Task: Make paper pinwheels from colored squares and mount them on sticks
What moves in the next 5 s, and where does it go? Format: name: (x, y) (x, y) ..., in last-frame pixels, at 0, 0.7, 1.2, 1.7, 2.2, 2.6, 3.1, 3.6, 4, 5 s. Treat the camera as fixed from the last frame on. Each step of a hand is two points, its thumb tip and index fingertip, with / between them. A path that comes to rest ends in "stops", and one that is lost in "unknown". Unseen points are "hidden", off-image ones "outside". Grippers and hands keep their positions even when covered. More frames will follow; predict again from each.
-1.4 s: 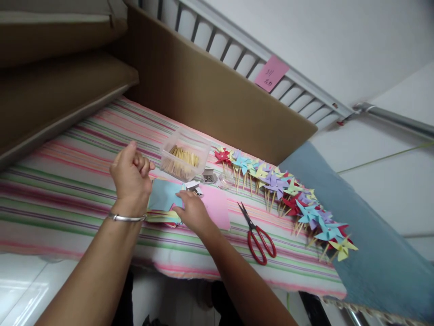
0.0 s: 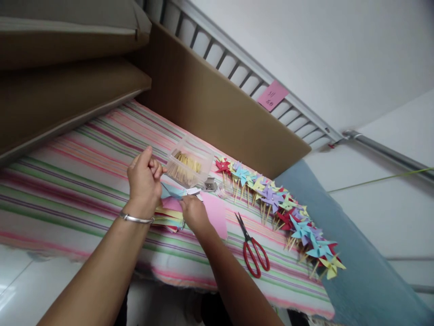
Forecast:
light blue paper square: (172, 192) (207, 186) (230, 196) (222, 194) (221, 196) stops
left hand: (153, 147)/(150, 165) (185, 156)/(179, 174) (227, 191)/(220, 185) (226, 197)/(220, 195) (225, 199)/(220, 198) (228, 206)/(226, 206) (224, 204)/(221, 204) (226, 200)/(221, 195) stops
right hand: (182, 200)/(178, 201) (208, 194)/(205, 200) (230, 204)/(228, 210) (234, 206)/(234, 202) (235, 205)/(229, 204) (237, 204)/(230, 205) (231, 208)/(230, 209) (231, 208)/(232, 199) (230, 208)/(228, 214) (231, 205)/(231, 217)

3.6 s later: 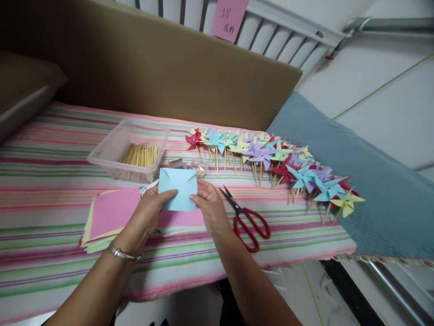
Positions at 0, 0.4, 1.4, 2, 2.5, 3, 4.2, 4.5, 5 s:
light blue paper square: (178, 189) (179, 189) (177, 189) (163, 182) (162, 187) (155, 186) (156, 175) (158, 175) (154, 175)
red-handled scissors: (244, 217) (244, 217) (244, 217) (244, 217) (241, 219) (261, 247) (201, 224) stops
left hand: (179, 189)/(178, 183) (179, 189)/(178, 185) (179, 187)/(178, 183) (166, 183)/(163, 179) (163, 187)/(162, 183) (156, 187)/(158, 186) (157, 175)/(156, 174) stops
right hand: (191, 195)/(197, 181) (188, 196)/(192, 203) (191, 191)/(196, 205) (239, 186)/(235, 189) (245, 232)/(245, 217) (253, 253)/(245, 234) (183, 226)/(180, 218) (180, 226)/(177, 217) (179, 228)/(177, 217)

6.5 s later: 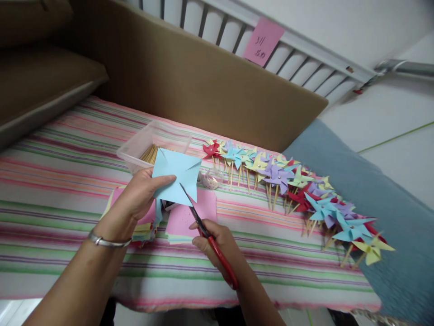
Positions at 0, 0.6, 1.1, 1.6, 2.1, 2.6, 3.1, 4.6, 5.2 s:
light blue paper square: (176, 177) (175, 175) (186, 196) (211, 223) (215, 204) (201, 192) (184, 181) (185, 183) (174, 175)
red-handled scissors: (210, 238) (210, 245) (239, 222) (242, 219) (246, 219) (232, 221) (222, 241) (218, 243) (228, 251)
left hand: (178, 178)/(178, 175) (176, 176)/(175, 171) (186, 197)/(188, 195) (213, 215)/(212, 216) (224, 210)/(220, 199) (205, 195)/(202, 187) (186, 183)/(181, 182) (185, 186)/(181, 184) (176, 181)/(175, 175)
right hand: (191, 240)/(189, 230) (190, 242)/(189, 232) (228, 220)/(226, 207) (225, 222)/(227, 206) (230, 211)/(237, 202) (218, 220)/(220, 205) (206, 243)/(203, 233) (199, 244)/(199, 238) (220, 257)/(213, 250)

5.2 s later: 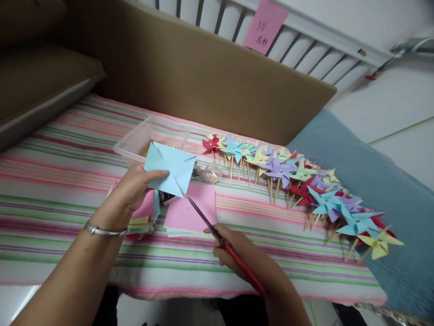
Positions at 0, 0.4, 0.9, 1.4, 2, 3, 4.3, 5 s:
light blue paper square: (170, 169) (203, 212) (219, 196) (194, 187) (177, 178) stops
red-handled scissors: (224, 244) (247, 212) (250, 207) (234, 211) (215, 239) (211, 238) stops
left hand: (171, 175)/(170, 169) (204, 213)/(204, 211) (215, 196)/(217, 194) (198, 187)/(194, 177) (181, 180)/(177, 178) (176, 180)/(176, 177) stops
right hand: (216, 249)/(210, 242) (230, 211)/(233, 198) (234, 203)/(241, 193) (219, 209)/(222, 197) (197, 239)/(195, 233) (192, 238)/(192, 234) (191, 238)/(192, 234) (189, 237)/(192, 236)

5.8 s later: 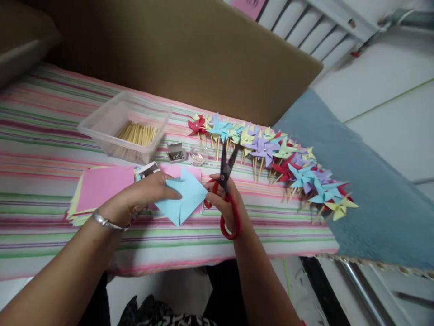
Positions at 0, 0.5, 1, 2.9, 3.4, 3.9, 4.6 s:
light blue paper square: (182, 196) (200, 180) (168, 162) hidden (152, 157) (180, 192) (193, 181)
red-handled scissors: (224, 191) (234, 189) (211, 195) (194, 214) (195, 220) (225, 193) (227, 188)
left hand: (184, 196)/(186, 193) (195, 174)/(198, 171) (173, 163)/(169, 157) unknown
right hand: (206, 195)/(211, 179) (218, 184)/(224, 175) (196, 195)/(199, 179) (178, 217)/(179, 217) (182, 223)/(180, 216) (211, 191)/(213, 179) (209, 186)/(214, 175)

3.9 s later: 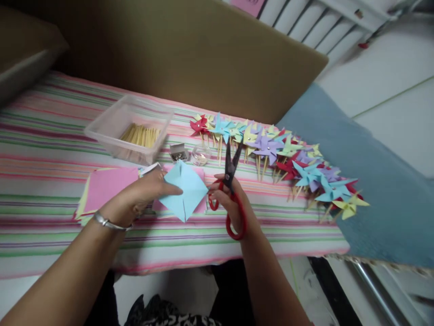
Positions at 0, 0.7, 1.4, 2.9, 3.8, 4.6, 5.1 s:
light blue paper square: (183, 191) (196, 180) (193, 180) (178, 167) (192, 167) (197, 166) (183, 169)
red-handled scissors: (228, 192) (229, 187) (225, 188) (225, 188) (250, 203) stops
left hand: (183, 191)/(185, 186) (203, 183)/(204, 179) (198, 182)/(199, 177) (183, 169)/(181, 161) (196, 173)/(194, 166) (184, 154)/(199, 160) (185, 166)/(185, 155)
right hand: (214, 190)/(215, 178) (211, 185)/(216, 174) (207, 187)/(213, 174) (212, 188)/(214, 175) (228, 179)/(219, 176) (214, 172)/(209, 169) (202, 182)/(191, 182)

